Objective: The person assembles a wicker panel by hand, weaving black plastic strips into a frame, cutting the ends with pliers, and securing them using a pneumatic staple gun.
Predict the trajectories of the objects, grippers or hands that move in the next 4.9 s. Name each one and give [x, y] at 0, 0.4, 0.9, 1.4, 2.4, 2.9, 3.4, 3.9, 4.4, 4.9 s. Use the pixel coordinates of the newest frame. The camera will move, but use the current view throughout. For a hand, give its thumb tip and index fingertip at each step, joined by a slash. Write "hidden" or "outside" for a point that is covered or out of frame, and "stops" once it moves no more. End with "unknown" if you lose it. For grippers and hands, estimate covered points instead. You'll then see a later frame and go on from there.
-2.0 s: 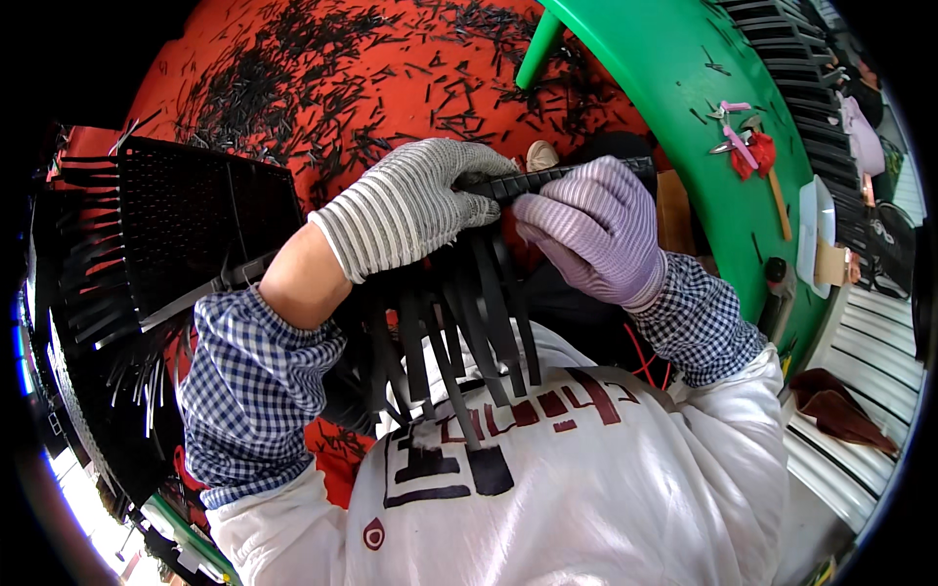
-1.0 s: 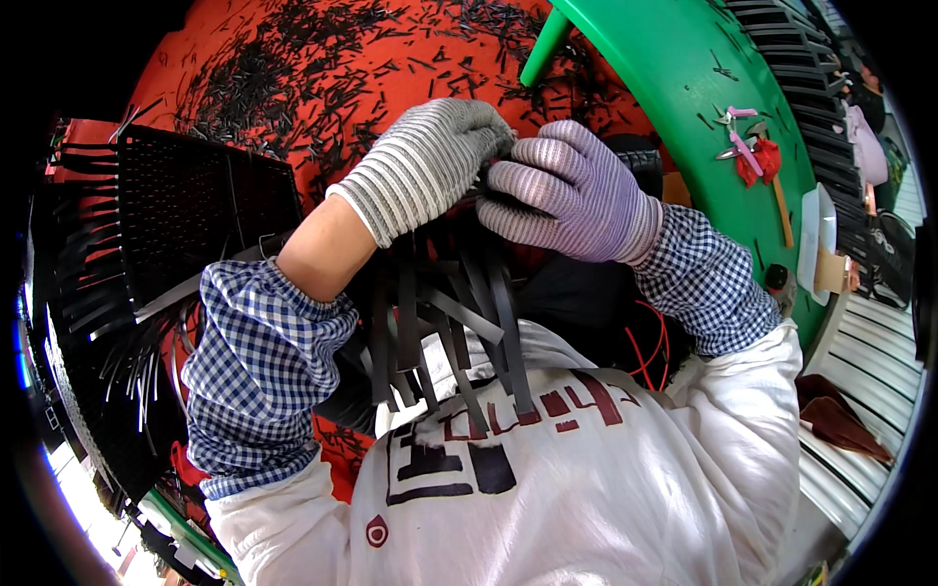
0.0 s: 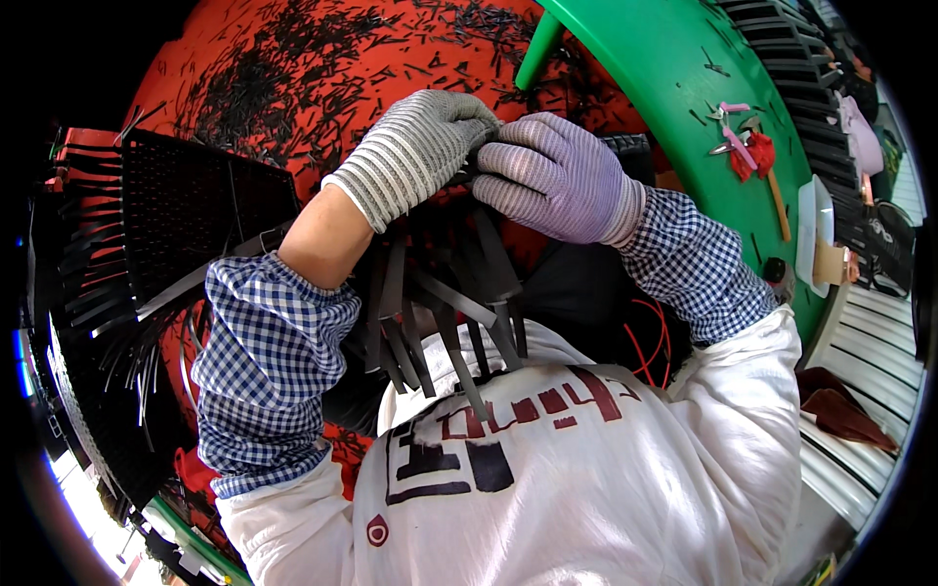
black wicker panel: [428, 242] [436, 238] [447, 252] [439, 227] [451, 188] [426, 201] [425, 202] [417, 201] stops
gray pneumatic staple gun: [775, 278] [775, 278] [775, 278] [775, 278] [775, 278] [811, 292] [654, 265] [517, 279] [516, 274] [515, 271]
left hand: [482, 128]/[486, 130] [463, 125]/[471, 124] [477, 181]/[457, 138] [471, 161]/[456, 150] [423, 123]/[418, 125] [456, 121]/[443, 119] [460, 105]/[446, 107] [460, 104]/[447, 109] [461, 102]/[446, 104] [464, 104]/[442, 100]
right hand: [504, 193]/[473, 182] [491, 161]/[486, 142] [453, 135]/[456, 123] [493, 179]/[510, 137] [757, 245]/[776, 243] [799, 292]/[809, 292] [632, 262]/[654, 208] [551, 279]/[544, 228] [555, 275]/[548, 226] [552, 274]/[551, 226]

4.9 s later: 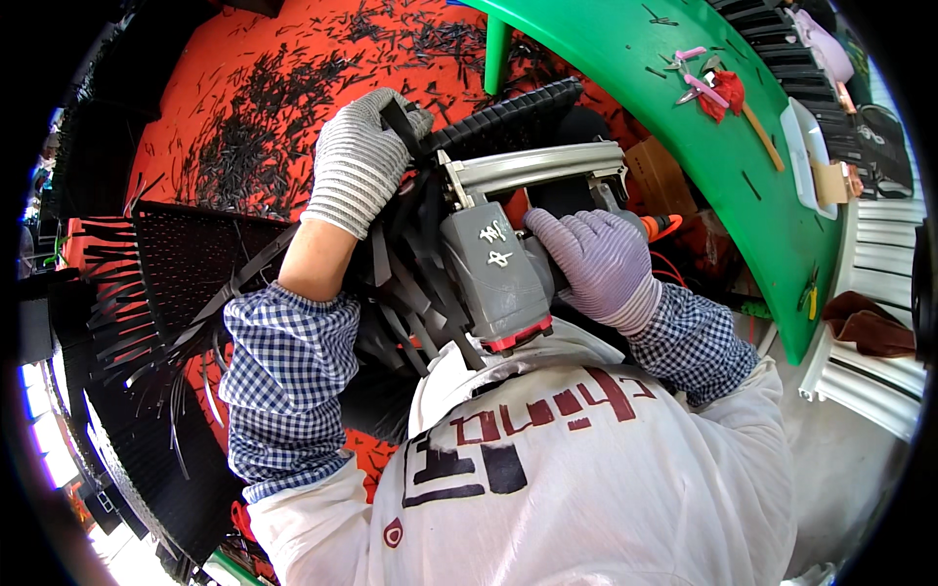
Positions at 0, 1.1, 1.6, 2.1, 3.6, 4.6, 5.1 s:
black wicker panel: [403, 217] [428, 192] [409, 208] [413, 212] [407, 251] [433, 251] [434, 254]
gray pneumatic staple gun: [500, 253] [792, 221] stops
pink-handled cutting pliers: [692, 72] [692, 72] [677, 32] [577, 307] [479, 68] [511, 131] [492, 135]
left hand: [425, 118]/[406, 120] [376, 185]/[362, 155] [376, 167]/[374, 159] [399, 154]/[400, 153] [454, 95]/[433, 40] [436, 175]/[417, 143] [430, 180]/[414, 146]
right hand: [546, 253]/[531, 207] [747, 144]/[760, 131] [683, 38]/[685, 46] [628, 309]/[581, 306] [470, 187]/[389, 16] [527, 142]/[505, 74] [509, 145]/[484, 76]

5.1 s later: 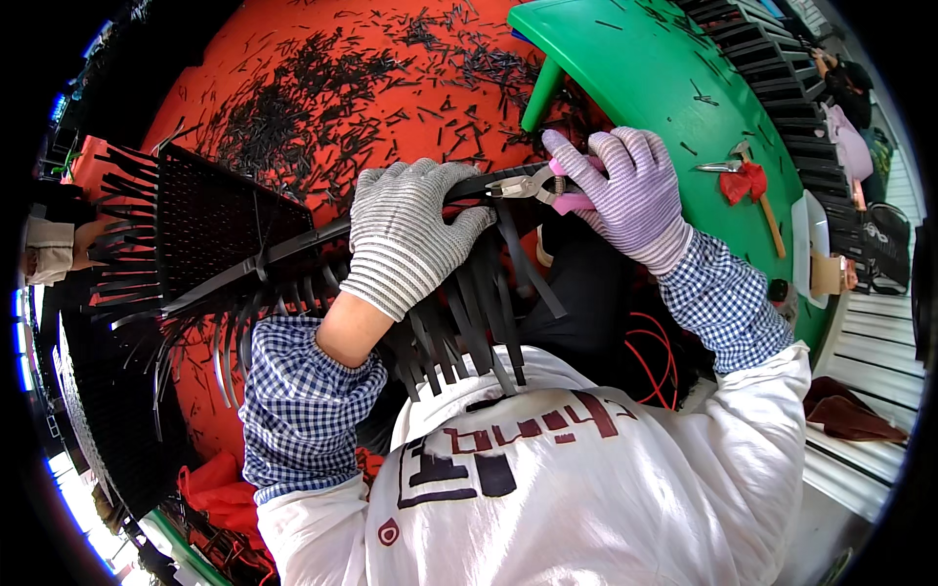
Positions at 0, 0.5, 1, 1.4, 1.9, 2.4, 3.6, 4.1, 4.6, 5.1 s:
black wicker panel: [462, 278] [470, 259] [471, 250] [475, 272] [482, 276] [487, 274] [466, 291] [454, 288] [449, 278] [452, 278]
pink-handled cutting pliers: [548, 186] [669, 111] [698, 122] stops
left hand: [474, 209]/[466, 172] [480, 207]/[466, 170] [471, 201]/[458, 178] [483, 214]/[467, 181] [487, 225]/[469, 194] [475, 228]/[493, 187] [485, 252]/[526, 208] [487, 247]/[529, 203] [498, 215]/[525, 197] [504, 209]/[531, 198]
right hand: [556, 196]/[552, 128] [652, 122]/[678, 100] [554, 177]/[549, 129] [502, 191]/[508, 175] [479, 157]/[491, 156] [461, 189]/[483, 187] [537, 245]/[514, 237] [524, 249]/[492, 248] [521, 245]/[491, 241] [511, 249]/[494, 239]

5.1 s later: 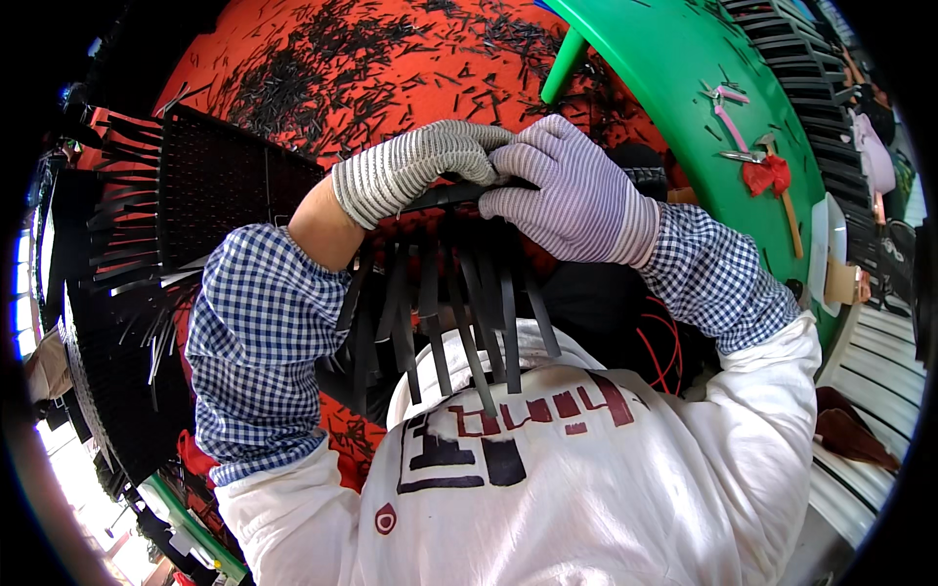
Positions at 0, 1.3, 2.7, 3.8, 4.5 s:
black wicker panel: [437, 237] [467, 259] [471, 194] [461, 219] [452, 223]
gray pneumatic staple gun: [796, 293] [796, 293] [796, 293] [668, 235] [530, 282]
left hand: [496, 164]/[530, 158] [474, 196]/[487, 164] [445, 172]/[443, 147] [484, 130]/[476, 125] [487, 132]/[477, 123]
right hand: [504, 211]/[485, 198] [514, 246]/[510, 220] [795, 254]/[812, 269] [667, 261]/[679, 216] [570, 299]/[560, 243]

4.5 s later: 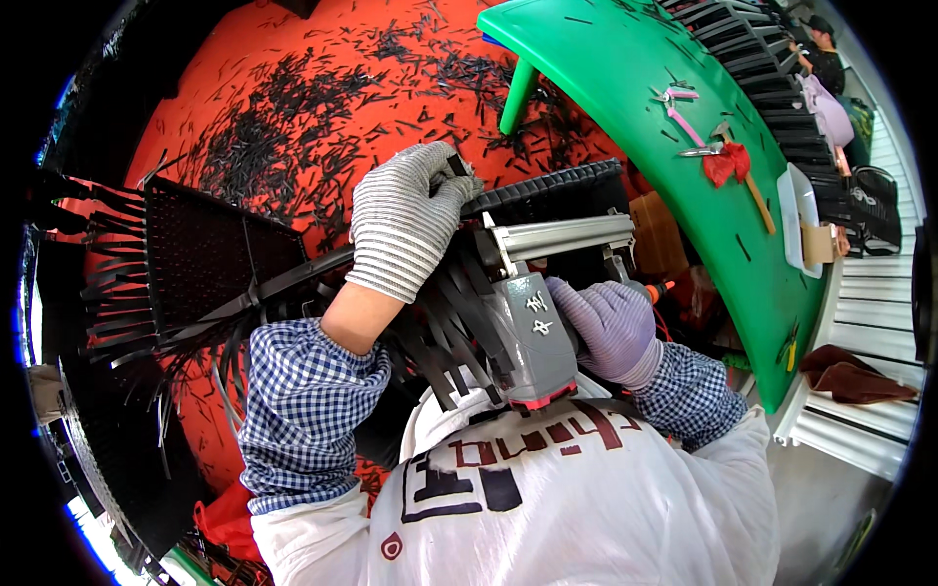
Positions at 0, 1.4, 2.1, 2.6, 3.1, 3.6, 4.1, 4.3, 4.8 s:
black wicker panel: [447, 271] [455, 262] [461, 248] [459, 252] [449, 295] [453, 289] [458, 283] [460, 286] [459, 306]
gray pneumatic staple gun: [531, 315] [739, 229] [774, 244] stops
pink-handled cutting pliers: [677, 107] [677, 107] [683, 107] [659, 85] [533, 207] [558, 162] [671, 114] [689, 108] [689, 108]
left hand: [467, 181]/[456, 174] [471, 203]/[443, 192] [453, 258]/[429, 205] [477, 254]/[445, 193] [478, 246]/[440, 189] [471, 242]/[439, 190] [465, 243]/[449, 195] [459, 244]/[444, 199] [488, 227]/[453, 204]
right hand: [566, 321]/[549, 274] [729, 248]/[749, 229] [685, 137]/[690, 103] [656, 104]/[659, 79] [550, 219]/[514, 167] [560, 168]/[548, 118] [655, 92]/[665, 72] [551, 226]/[538, 198] [495, 207]/[501, 198]

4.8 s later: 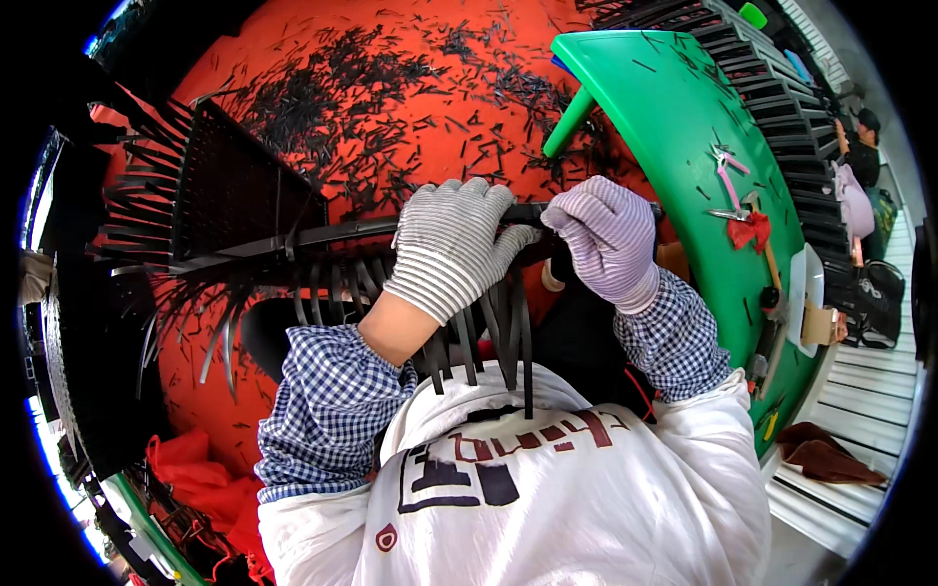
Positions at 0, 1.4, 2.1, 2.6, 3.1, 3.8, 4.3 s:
black wicker panel: [484, 300] [504, 291] [487, 316] [393, 284] [369, 265] [383, 256] [367, 260]
left hand: [527, 234]/[498, 205] [518, 250]/[499, 219] [505, 246]/[518, 196] [529, 241]/[530, 205] [532, 243]/[520, 200] [518, 252]/[530, 235] [526, 221]/[521, 211]
right hand: [543, 216]/[551, 210] [551, 178]/[534, 153] [525, 213]/[523, 214] [550, 231]/[537, 225] [544, 211]/[535, 212] [538, 209]/[525, 209] [544, 236]/[542, 215]

